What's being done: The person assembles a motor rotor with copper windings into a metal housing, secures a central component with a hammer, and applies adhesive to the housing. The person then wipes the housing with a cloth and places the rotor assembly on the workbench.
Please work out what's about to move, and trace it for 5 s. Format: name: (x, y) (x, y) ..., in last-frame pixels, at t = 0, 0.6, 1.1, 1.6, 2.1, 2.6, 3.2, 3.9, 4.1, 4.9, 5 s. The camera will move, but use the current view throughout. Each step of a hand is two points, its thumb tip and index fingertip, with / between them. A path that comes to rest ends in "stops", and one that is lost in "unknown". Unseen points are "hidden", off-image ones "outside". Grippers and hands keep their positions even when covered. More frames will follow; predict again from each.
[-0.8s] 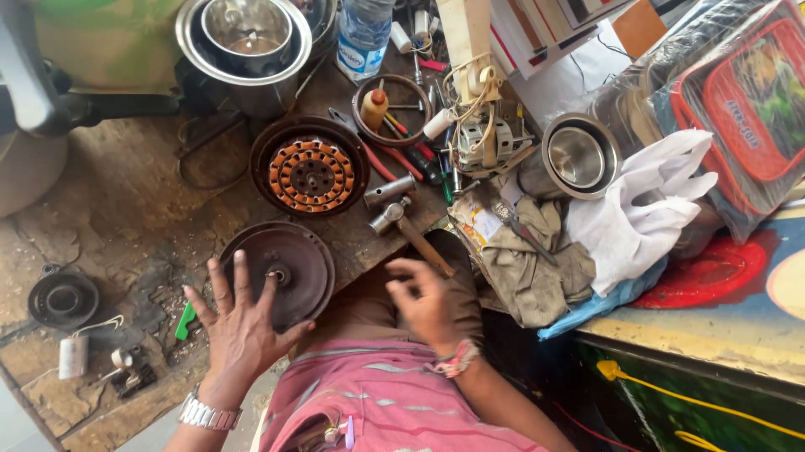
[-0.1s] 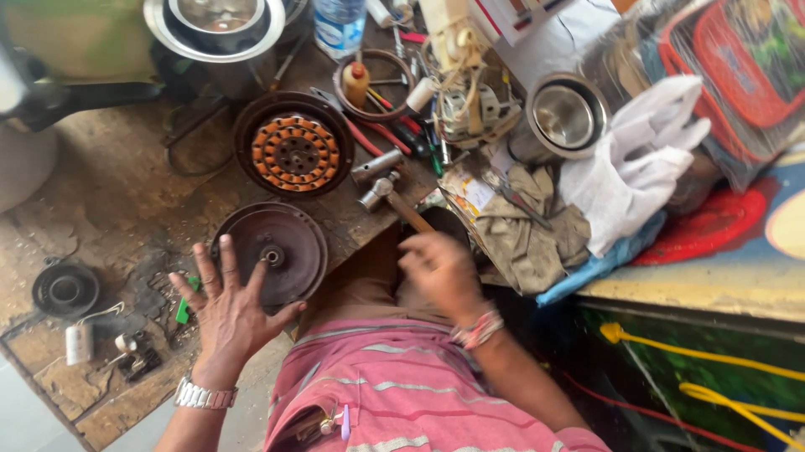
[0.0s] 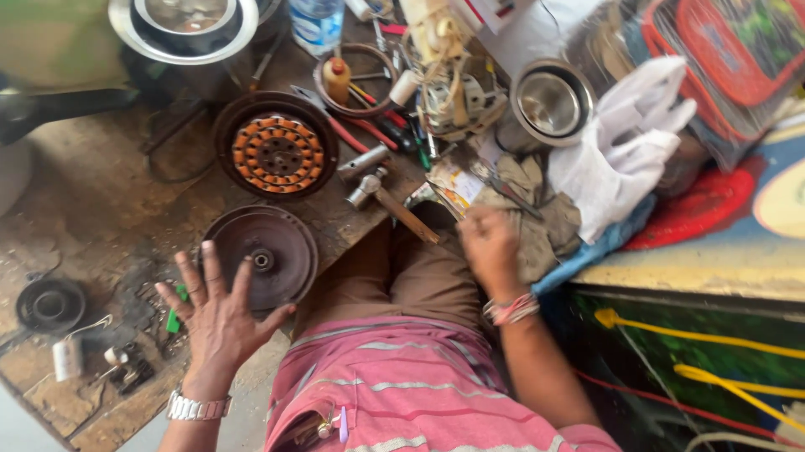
khaki cloth rag: (528, 226) (528, 226) (500, 223) (558, 225) (432, 242) (440, 245) (347, 284) (365, 290) (382, 279) (642, 328) (642, 328)
left hand: (293, 310)/(250, 258) (300, 286)/(259, 243) (289, 287)/(245, 245) (317, 297)/(285, 250) (344, 229)/(377, 215) (353, 244)/(394, 256) (319, 239)/(333, 240) (335, 241)/(344, 222) (351, 238)/(354, 228) (318, 281)/(301, 259) (317, 282)/(300, 262)
right hand: (462, 219)/(468, 209) (523, 226)/(537, 202) (508, 228)/(522, 217) (593, 222)/(604, 212) (425, 278)/(431, 259) (424, 222)/(407, 216) (335, 279)/(326, 234) (365, 244)/(348, 219) (388, 240)/(382, 216) (472, 214)/(464, 168) (463, 209)/(455, 162)

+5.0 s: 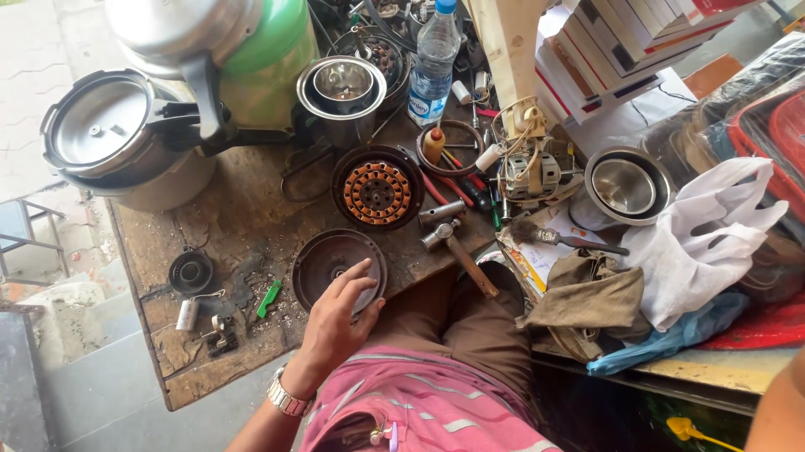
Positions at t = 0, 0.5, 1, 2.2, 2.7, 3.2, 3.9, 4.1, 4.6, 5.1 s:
round brown metal housing cover: (338, 272) (338, 272) (338, 272) (338, 272) (338, 272) (343, 272) (352, 273) (358, 268) (437, 307) (462, 320)
left hand: (382, 303)/(373, 281) (377, 308)/(370, 291) (401, 355)/(390, 343) (416, 322)/(411, 309) (329, 271)/(308, 250) (308, 278)/(285, 268) (320, 266)/(310, 265) (316, 264)/(308, 259) (315, 160)/(313, 167) (354, 188)/(365, 204)
right hand: (526, 275)/(525, 230) (540, 262)/(549, 216) (538, 235)/(555, 189) (539, 208)/(549, 176) (510, 281)/(517, 255) (403, 334)/(400, 318) (426, 306)/(423, 293) (447, 266)/(430, 265) (476, 298)/(444, 290) (501, 307)/(463, 295)

